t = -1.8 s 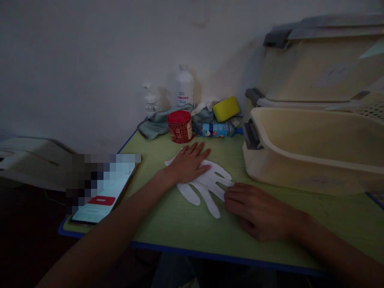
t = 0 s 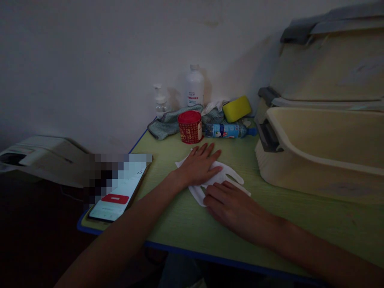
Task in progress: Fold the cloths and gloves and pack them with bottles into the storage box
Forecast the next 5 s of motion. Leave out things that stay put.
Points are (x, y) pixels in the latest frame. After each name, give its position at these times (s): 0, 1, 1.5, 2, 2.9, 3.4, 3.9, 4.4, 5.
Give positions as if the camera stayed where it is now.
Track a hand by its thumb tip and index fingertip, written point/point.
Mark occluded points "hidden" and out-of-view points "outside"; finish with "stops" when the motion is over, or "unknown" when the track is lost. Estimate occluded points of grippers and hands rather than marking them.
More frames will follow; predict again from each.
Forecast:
white cotton glove: (215, 106) (215, 106) (215, 106) (227, 99) (249, 135) (238, 154) (224, 159) (212, 171) (210, 175)
left hand: (221, 167)/(220, 151) (216, 163)/(219, 150) (218, 120)/(220, 116) (219, 105)/(223, 99) (237, 110)/(239, 115) (221, 151)/(215, 142) (207, 147)/(206, 147) (198, 153)/(200, 144) (193, 156)/(192, 149)
right hand: (208, 203)/(208, 208) (212, 197)/(217, 169) (216, 190)/(215, 171) (215, 193)/(215, 176) (227, 171)/(221, 151) unknown

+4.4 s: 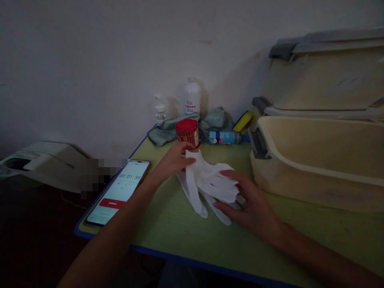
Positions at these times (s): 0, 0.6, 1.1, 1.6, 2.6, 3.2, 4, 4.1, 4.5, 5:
white cotton glove: (207, 178) (205, 181) (204, 182) (204, 180) (203, 182) (206, 187) (206, 186) stops
left hand: (194, 159)/(196, 151) (189, 163)/(189, 156) (192, 164)/(191, 158) (186, 161)/(190, 152) (186, 164)/(189, 154) (207, 173)/(212, 158) stops
right hand: (218, 198)/(218, 173) (227, 188)/(219, 189) (225, 190)/(220, 187) (227, 190)/(221, 192) (225, 206)/(216, 193) (228, 193)/(225, 198) (228, 235)/(244, 240) (224, 231)/(239, 236) (206, 215)/(202, 210) (204, 215)/(203, 219)

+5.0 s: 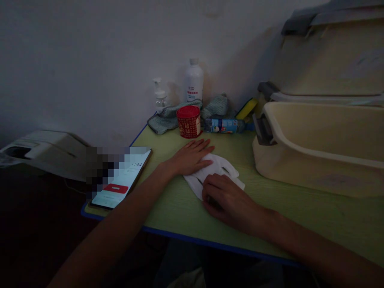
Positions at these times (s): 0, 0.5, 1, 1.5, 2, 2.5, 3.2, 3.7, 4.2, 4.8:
white cotton glove: (203, 174) (203, 174) (203, 174) (203, 174) (203, 174) (203, 174) (203, 174) (203, 174) (203, 174) (221, 191)
white cotton glove: (206, 171) (207, 171) (210, 175) (207, 177) (207, 177) (208, 178) (207, 177) (207, 177) (207, 177) (219, 188)
right hand: (206, 199)/(205, 203) (206, 201)/(205, 198) (237, 176)/(233, 182) (231, 179)/(229, 173) (236, 182)/(239, 185) (239, 185)/(242, 189) (230, 199)/(231, 202) (239, 193)/(237, 196) (233, 189)/(220, 174) (254, 192)/(232, 177)

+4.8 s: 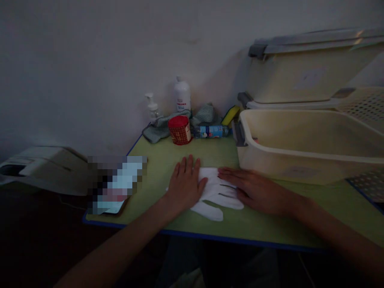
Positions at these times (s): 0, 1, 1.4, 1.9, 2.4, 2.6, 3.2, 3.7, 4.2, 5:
white cotton glove: (208, 189) (209, 196) (203, 193) (202, 192) (202, 191) (204, 188) (209, 180) (210, 177) (212, 178) (221, 196)
white cotton glove: (208, 187) (209, 194) (205, 192) (204, 191) (203, 190) (205, 187) (210, 178) (211, 176) (212, 176) (221, 197)
left hand: (205, 177)/(198, 159) (190, 226)/(199, 216) (194, 211)/(196, 213) (191, 199)/(196, 202) (190, 204)/(195, 201) (191, 201)/(200, 202) (191, 167)/(190, 156) (200, 175)/(187, 151) (204, 180)/(196, 150) (203, 186)/(217, 181)
right hand: (237, 188)/(219, 176) (219, 238)/(215, 238) (218, 210)/(219, 215) (215, 197)/(212, 204) (215, 200)/(214, 205) (215, 200)/(212, 205) (215, 205)/(204, 191) (214, 204)/(203, 190) (219, 206)/(205, 190) (232, 173)/(220, 165)

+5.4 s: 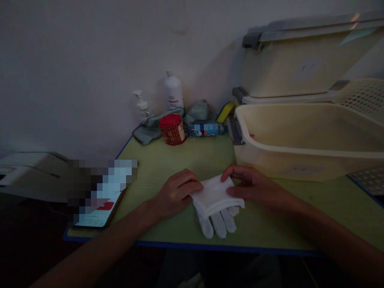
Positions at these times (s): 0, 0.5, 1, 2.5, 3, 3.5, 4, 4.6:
white cotton glove: (217, 202) (219, 212) (220, 213) (218, 209) (210, 188) (207, 196) (205, 198) (202, 186)
white cotton glove: (217, 201) (219, 211) (220, 212) (218, 209) (210, 188) (207, 196) (205, 198) (202, 186)
left hand: (195, 187)/(203, 191) (203, 201)/(202, 206) (195, 213)/(208, 215) (206, 207)/(200, 190) (194, 188)/(198, 182) (207, 218)/(214, 211) (197, 207)/(204, 208) (199, 176)/(199, 176)
right hand: (224, 191)/(222, 182) (231, 212)/(228, 204) (238, 216)/(227, 218) (226, 201)/(220, 172) (224, 183)/(219, 185) (227, 193)/(212, 187) (220, 215)/(211, 208) (215, 181)/(213, 177)

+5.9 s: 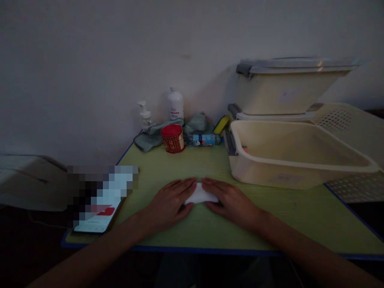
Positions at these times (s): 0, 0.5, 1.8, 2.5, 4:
white cotton glove: (200, 194) (207, 198) (266, 163) (261, 165) (260, 165)
white cotton glove: (200, 194) (207, 198) (266, 163) (261, 165) (260, 165)
left hand: (191, 203)/(197, 185) (192, 197)/(201, 192) (249, 150)/(255, 136) (248, 150)/(257, 136) unknown
right hand: (208, 202)/(200, 185) (219, 205)/(208, 194) (270, 158)/(261, 158) (265, 158)/(261, 159) (271, 172)/(277, 168)

